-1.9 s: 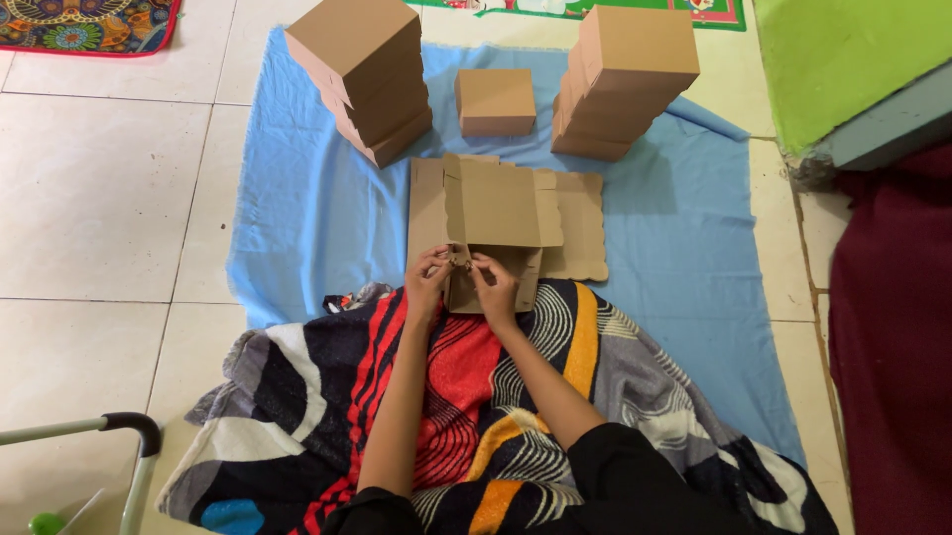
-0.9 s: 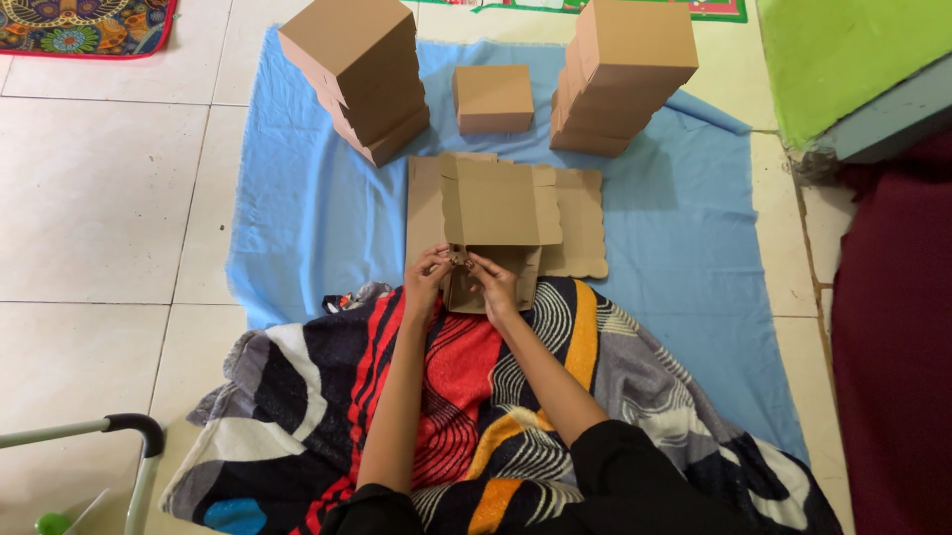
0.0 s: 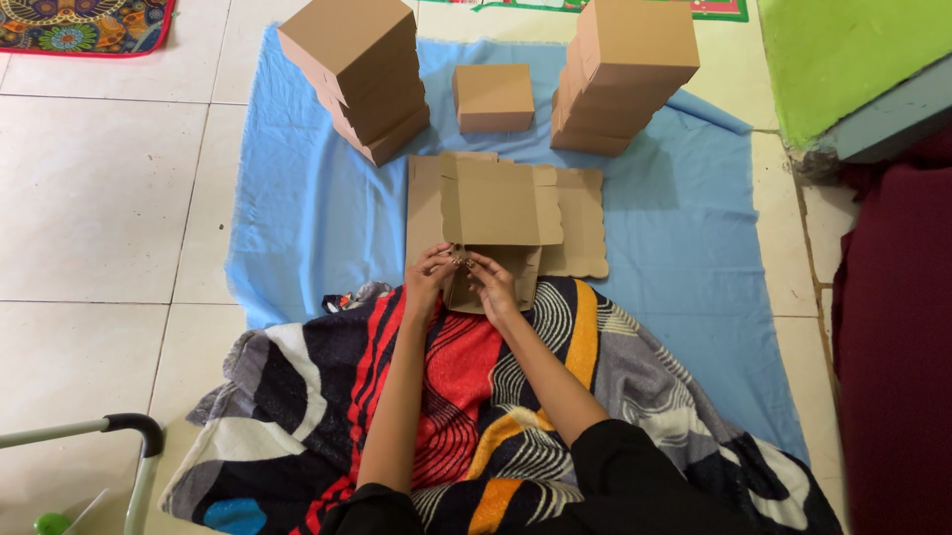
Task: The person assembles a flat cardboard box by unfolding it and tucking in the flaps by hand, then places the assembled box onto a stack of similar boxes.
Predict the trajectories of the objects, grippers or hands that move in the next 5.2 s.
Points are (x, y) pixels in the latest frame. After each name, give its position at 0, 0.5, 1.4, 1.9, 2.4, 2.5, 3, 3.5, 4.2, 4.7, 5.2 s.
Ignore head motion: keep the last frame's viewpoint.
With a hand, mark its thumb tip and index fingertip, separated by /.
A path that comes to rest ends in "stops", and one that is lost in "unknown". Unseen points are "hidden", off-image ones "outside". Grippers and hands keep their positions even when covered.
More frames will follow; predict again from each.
brown cardboard box: (497, 235) (494, 233) (477, 235) (492, 236) (485, 244) (485, 247) (467, 259) (463, 261) stops
left hand: (458, 264)/(454, 260) (460, 262)/(451, 253) (438, 257)/(436, 233) (440, 263)/(445, 233) (440, 258)/(435, 247) (443, 255)/(432, 248) (503, 294)/(485, 289) (505, 283)/(495, 286) (484, 298)/(480, 295) stops
right hand: (469, 263)/(472, 253) (467, 267)/(473, 250) (515, 253)/(528, 226) (535, 230)/(557, 217) (545, 235)/(547, 230) (546, 243)/(547, 240) (529, 264)/(510, 248) (528, 267)/(511, 257) (512, 277)/(500, 278) (495, 289)/(489, 291) (498, 288)/(493, 292)

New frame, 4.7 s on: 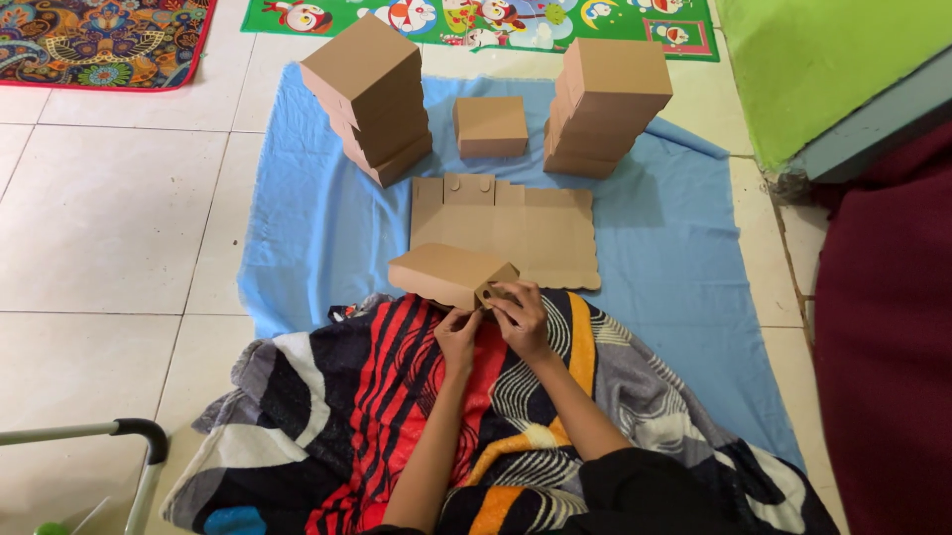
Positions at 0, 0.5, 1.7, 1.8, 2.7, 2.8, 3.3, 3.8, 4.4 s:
brown cardboard box: (454, 278) (455, 277) (457, 277) (458, 277) (460, 276) (462, 276) (461, 274) (461, 271) (479, 256)

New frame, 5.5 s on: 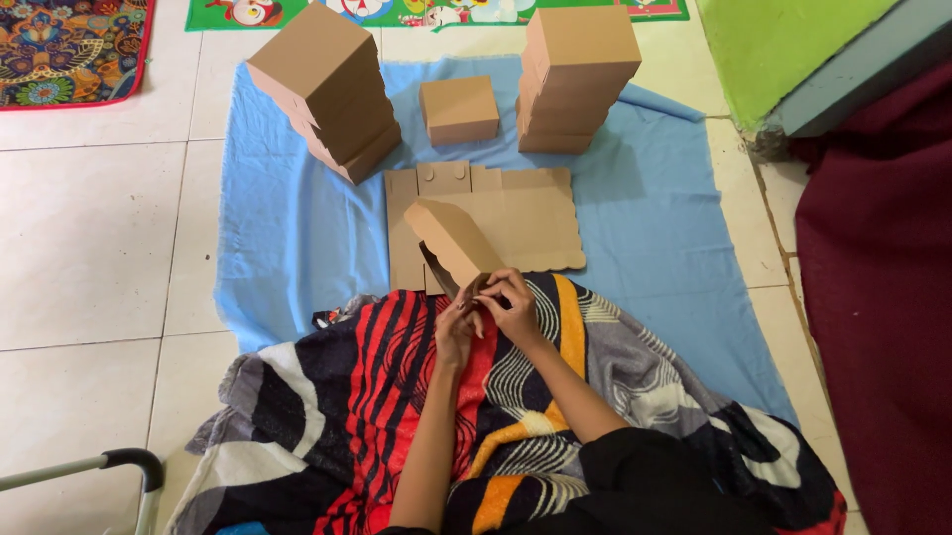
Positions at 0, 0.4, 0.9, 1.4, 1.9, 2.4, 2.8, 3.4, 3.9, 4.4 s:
brown cardboard box: (454, 248) (456, 245) (458, 244) (457, 245) (458, 244) (458, 251) (466, 254) (472, 253) (474, 258) (487, 267)
left hand: (462, 307)/(471, 282) (463, 307)/(473, 281) (461, 311)/(468, 281) (461, 313)/(470, 281) (465, 307)/(472, 284) (456, 294)/(448, 277) (427, 275)/(391, 245) (427, 262)/(407, 233) (420, 260)/(423, 245) (435, 274)/(443, 270)
right hand: (476, 293)/(484, 295) (478, 289)/(489, 293) (478, 288)/(490, 290) (481, 284)/(487, 287) (482, 285)/(491, 284) (495, 282)/(507, 275) (517, 271)/(523, 260) (530, 226)/(529, 220) (520, 249)/(539, 225) (451, 290)/(462, 299)

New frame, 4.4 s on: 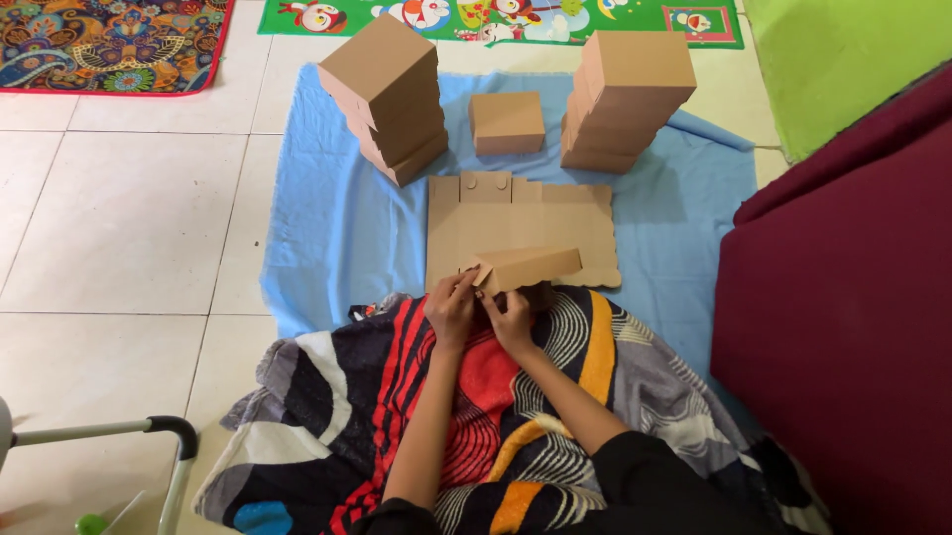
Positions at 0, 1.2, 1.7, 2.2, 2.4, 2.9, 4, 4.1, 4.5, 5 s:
left hand: (468, 276)/(477, 273) (470, 284)/(478, 286) (467, 283)/(475, 285) (469, 284)/(477, 286) (469, 283)/(476, 285) (469, 285)/(477, 287) (475, 293)/(477, 287) (475, 292)/(480, 286) (482, 290)/(481, 281) (465, 278)/(461, 271)
right hand: (482, 294)/(492, 303) (498, 289)/(498, 295) (494, 289)/(491, 293) (488, 292)/(491, 294) (487, 293)/(490, 294) (488, 292)/(489, 293) (491, 294)/(485, 299) (492, 294)/(485, 300) (488, 296)/(477, 291) (507, 291)/(489, 290)

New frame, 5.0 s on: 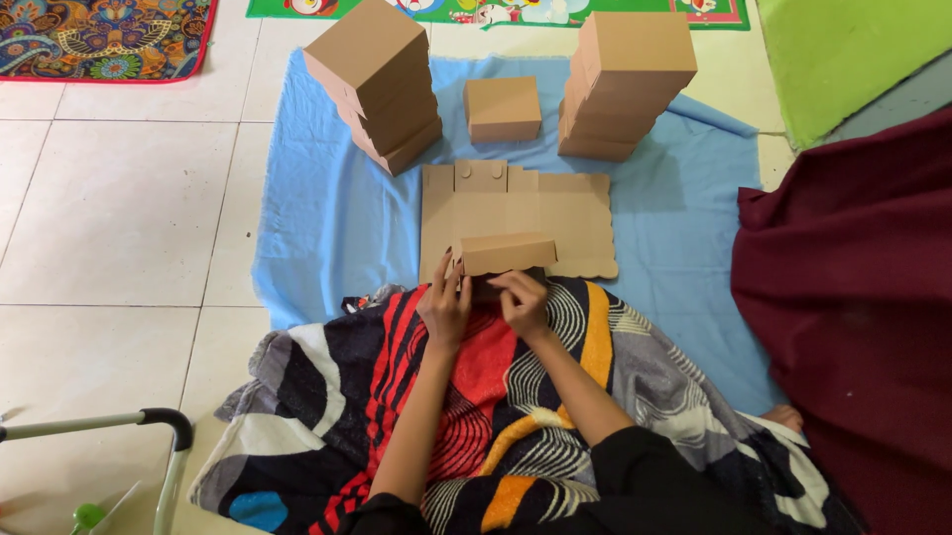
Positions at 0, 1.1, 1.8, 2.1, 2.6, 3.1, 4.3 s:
brown cardboard box: (504, 257) (491, 250) (497, 249) (494, 250) (493, 251) (491, 248) (483, 243)
left hand: (462, 271)/(458, 263) (451, 281)/(454, 243) (465, 283)/(463, 251) (463, 268)/(459, 256) (464, 277)/(451, 253) (471, 267)/(454, 247) (456, 252)/(438, 249)
right hand: (506, 284)/(488, 283) (539, 262)/(527, 233) (545, 251)/(539, 234) (535, 257)/(540, 241) (534, 265)/(536, 245) (524, 261)/(527, 254) (515, 266)/(520, 255)

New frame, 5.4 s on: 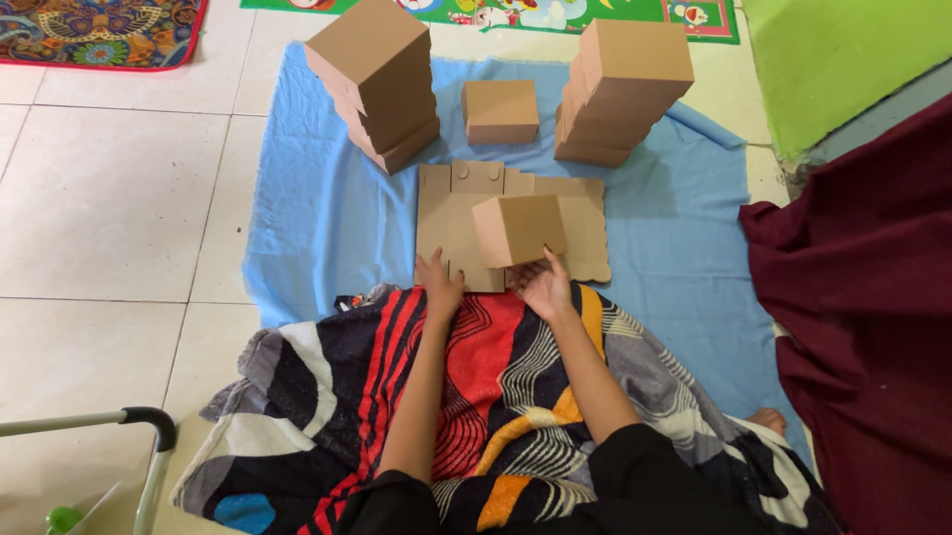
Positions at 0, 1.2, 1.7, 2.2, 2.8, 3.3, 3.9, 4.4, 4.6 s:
brown cardboard box: (519, 230) (507, 131) (504, 115) (505, 100) stops
flat cardboard box blank: (460, 227) (460, 227) (460, 227) (460, 227) (460, 227) (509, 241) (516, 242) stops
left hand: (462, 272)/(441, 246) (472, 273)/(438, 246) (472, 274)/(436, 249) (472, 276)/(436, 250) (464, 282)/(437, 256) (441, 272)/(438, 252) (447, 270)/(447, 258) (451, 261)/(439, 253) (457, 259)/(442, 249)
right hand: (546, 245)/(527, 258) (536, 142)/(520, 163) (518, 123)/(515, 146) (516, 117)/(520, 132) (485, 288)/(489, 261) (488, 310)/(489, 277) stops

